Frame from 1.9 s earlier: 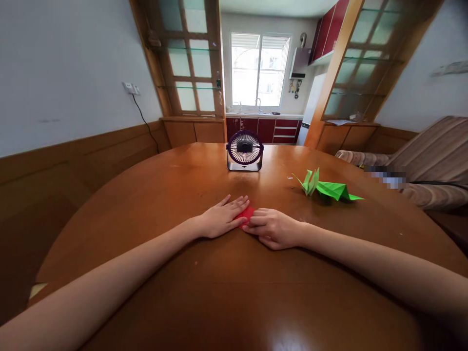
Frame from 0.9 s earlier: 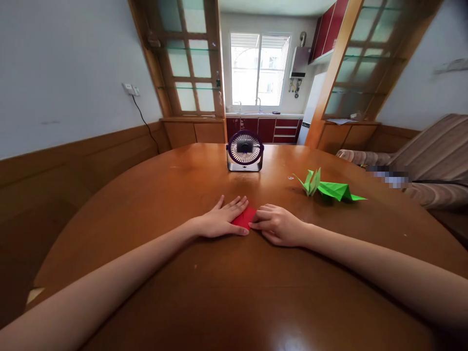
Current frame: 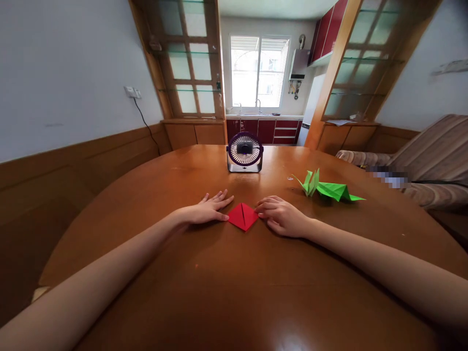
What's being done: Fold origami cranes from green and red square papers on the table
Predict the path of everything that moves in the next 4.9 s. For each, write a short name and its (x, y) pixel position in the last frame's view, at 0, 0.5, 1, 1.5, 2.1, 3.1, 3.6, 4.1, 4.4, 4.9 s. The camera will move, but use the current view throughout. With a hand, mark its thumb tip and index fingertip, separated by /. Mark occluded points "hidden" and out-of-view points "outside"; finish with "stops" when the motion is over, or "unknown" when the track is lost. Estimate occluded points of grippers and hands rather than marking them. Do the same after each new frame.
red origami paper: (244, 216) (244, 216) (244, 216) (244, 216) (246, 216) (252, 200) (249, 200) (250, 202) (250, 204) (250, 207)
left hand: (230, 216)/(233, 197) (240, 214)/(240, 200) (242, 210)/(243, 196) (241, 211)/(240, 198) (243, 219)/(236, 203) (246, 201)/(249, 197) (235, 197)/(237, 195) (227, 198)/(225, 199) (224, 197)/(223, 202) (225, 204)/(221, 206)
right hand: (269, 220)/(256, 222) (265, 222)/(251, 217) (259, 221)/(242, 210) (258, 220)/(250, 218) (259, 220)/(265, 225) (259, 205)/(252, 202) (267, 201)/(261, 200) (272, 199)/(274, 201) (275, 198)/(280, 203) (273, 205)/(266, 195)

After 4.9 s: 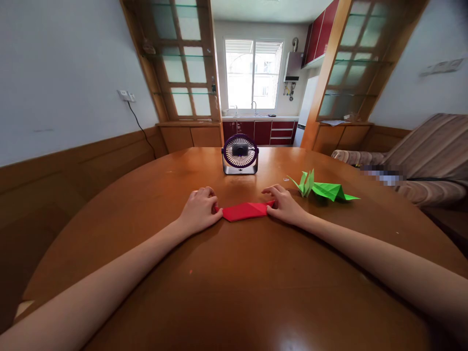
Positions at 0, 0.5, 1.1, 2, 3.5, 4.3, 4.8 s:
left hand: (221, 208)/(216, 210) (246, 228)/(252, 209) (249, 236)/(251, 210) (228, 230)/(238, 224) (231, 216)/(245, 217) (239, 217)/(244, 204) (238, 206)/(246, 201)
right hand: (269, 207)/(262, 198) (265, 213)/(248, 210) (264, 214)/(252, 215) (275, 216)/(264, 221) (263, 213)/(254, 197) (264, 212)/(253, 202) (264, 211)/(250, 206)

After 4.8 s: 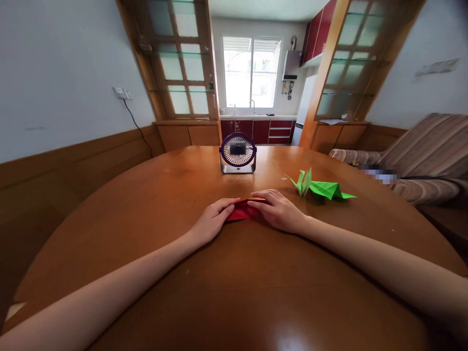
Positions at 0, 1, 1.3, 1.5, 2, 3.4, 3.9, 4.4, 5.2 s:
red origami paper: (241, 210) (252, 206) (252, 208) (249, 207) (248, 205) (244, 194) (253, 198) (241, 208) (245, 210)
left hand: (235, 205)/(243, 200) (244, 211)/(241, 195) (244, 212)/(244, 190) (243, 213)/(244, 191) (242, 212)/(243, 192) (244, 205)/(248, 202) (232, 193)/(240, 203) (233, 202)/(229, 194) (238, 204)/(234, 194)
right hand: (261, 210)/(247, 205) (251, 206)/(251, 204) (257, 193)/(243, 209) (248, 209)/(242, 208) (249, 208)/(246, 209) (246, 215)/(243, 213) (254, 209)/(246, 210) (251, 218)/(246, 216) (252, 207)/(248, 200)

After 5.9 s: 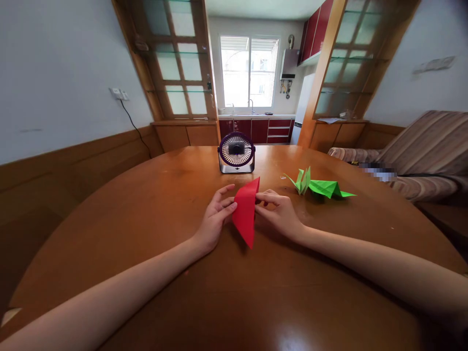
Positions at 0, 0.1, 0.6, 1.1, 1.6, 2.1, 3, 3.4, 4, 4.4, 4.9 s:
red origami paper: (246, 210) (247, 209) (245, 214) (244, 210) (238, 216) (234, 214) (233, 218) (233, 217) (239, 219) (238, 221) (236, 222)
left hand: (240, 205)/(235, 187) (240, 206)/(235, 187) (240, 205)/(236, 191) (233, 204)/(228, 195) (232, 203)/(230, 195) (228, 198)/(228, 193) (234, 212)/(233, 211) (225, 197)/(225, 197) (238, 224)/(233, 219) (237, 220)/(232, 219) (234, 214)/(236, 219)
right hand: (252, 206)/(247, 200) (252, 206)/(247, 201) (251, 208)/(247, 209) (247, 216)/(244, 200) (263, 200)/(256, 185) (261, 195)/(257, 196) (255, 199)/(251, 203) (264, 201)/(258, 195) (264, 214)/(255, 208) stops

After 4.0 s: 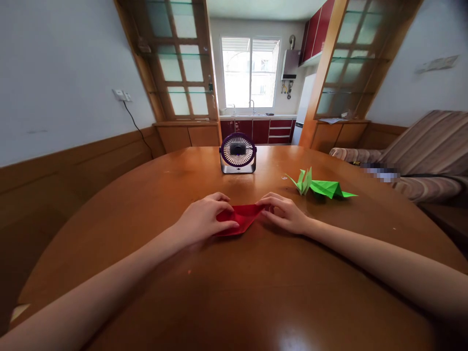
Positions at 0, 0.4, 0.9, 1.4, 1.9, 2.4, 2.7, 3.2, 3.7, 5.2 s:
red origami paper: (241, 218) (240, 220) (238, 222) (236, 220) (230, 218) (238, 215) (243, 210) (236, 205) (247, 203) (258, 206)
left hand: (240, 223)/(235, 218) (239, 220)/(234, 218) (236, 213)/(238, 218) (236, 206)/(235, 211) (214, 183)/(216, 190) (239, 231)/(243, 209) (233, 215)/(237, 217) (235, 205)/(232, 201) (245, 209)/(245, 197) (253, 222)/(255, 191)
right hand: (265, 213)/(256, 208) (264, 215)/(256, 210) (264, 214)/(256, 210) (264, 214)/(257, 209) (265, 208)/(260, 207) (264, 204)/(261, 203) (266, 198)/(264, 193) (259, 205)/(258, 186) (254, 204)/(257, 185) (257, 216)/(251, 206)

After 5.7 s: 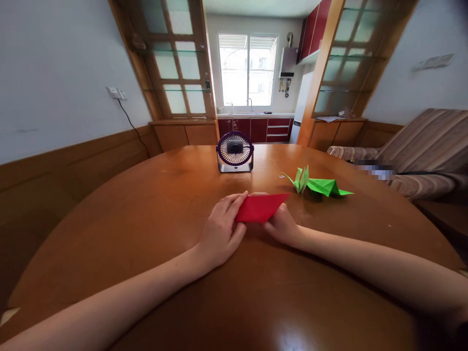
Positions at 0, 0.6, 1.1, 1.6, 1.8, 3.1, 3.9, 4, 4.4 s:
red origami paper: (257, 208) (256, 216) (255, 225) (252, 231) (251, 232) (247, 230) (251, 214) (258, 205) (277, 194)
left hand: (240, 221)/(251, 193) (234, 221)/(248, 199) (241, 232)/(247, 212) (239, 240)/(245, 222) (237, 236)/(245, 223) (229, 239)/(238, 238) (229, 226)/(238, 211) stops
right hand: (256, 218)/(250, 215) (251, 223)/(250, 214) (256, 230)/(249, 210) (259, 238)/(249, 216) (258, 238)/(254, 219) (264, 233)/(258, 228) (273, 213)/(262, 213) (277, 204)/(268, 205) (294, 193)/(288, 195)

